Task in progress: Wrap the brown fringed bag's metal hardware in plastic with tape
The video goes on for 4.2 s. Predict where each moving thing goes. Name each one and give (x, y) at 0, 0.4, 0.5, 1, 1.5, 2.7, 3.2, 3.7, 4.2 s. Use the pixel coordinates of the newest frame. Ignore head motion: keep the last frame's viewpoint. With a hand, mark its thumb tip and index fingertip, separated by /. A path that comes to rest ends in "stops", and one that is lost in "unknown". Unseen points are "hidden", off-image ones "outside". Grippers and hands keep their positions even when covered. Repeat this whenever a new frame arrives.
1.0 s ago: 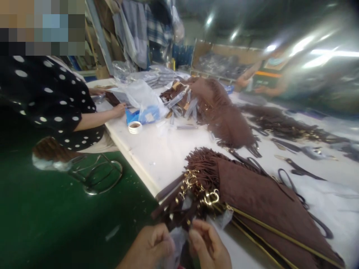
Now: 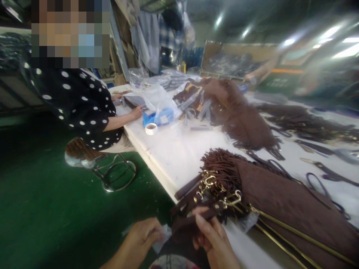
brown strap with gold clasp: (201, 217) (196, 221) (195, 222) (194, 219) (193, 218) (204, 220) (205, 221) (219, 220) (225, 219)
small clear plastic sleeve: (162, 238) (162, 241) (164, 244) (166, 246) (167, 247) (185, 242) (190, 234) (215, 225) (224, 219)
left hand: (163, 231)/(161, 240) (166, 234)/(164, 244) (170, 238)/(165, 247) (169, 243)/(167, 246) (172, 240)/(168, 248) (190, 240)/(190, 242) (189, 232)/(189, 238) (218, 213)/(221, 228) (227, 207)/(227, 205)
right hand: (200, 217)/(195, 214) (197, 217)/(199, 210) (195, 218)/(196, 207) (190, 225)/(190, 220) (188, 217)/(187, 217) (193, 227)/(192, 227) (226, 204)/(220, 209) (233, 207)/(225, 212) (247, 215)/(233, 205)

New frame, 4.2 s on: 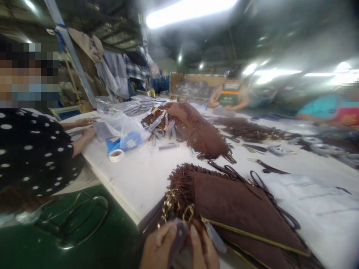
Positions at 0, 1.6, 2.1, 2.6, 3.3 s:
brown strap with gold clasp: (179, 239) (184, 260) hidden hidden hidden
small clear plastic sleeve: (178, 239) (183, 253) (191, 255) (191, 255) (188, 251)
left hand: (178, 225)/(184, 223) (187, 239)/(190, 232) (189, 257)/(184, 262) (181, 247)/(179, 262) (182, 244)/(180, 256)

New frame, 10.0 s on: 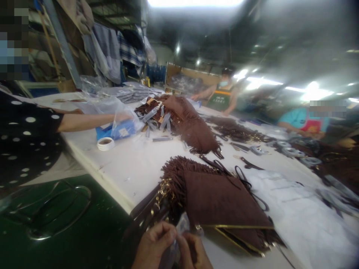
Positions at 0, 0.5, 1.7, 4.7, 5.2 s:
brown fringed bag: (219, 199) (219, 199) (219, 199) (220, 203) (232, 196)
brown strap with gold clasp: (172, 253) (171, 252) (182, 261) (184, 265) hidden
small clear plastic sleeve: (178, 233) (177, 233) (182, 244) (189, 249) hidden
left hand: (174, 230)/(174, 237) (174, 233)/(174, 238) (185, 236)/(182, 238) (196, 249)/(190, 264) unknown

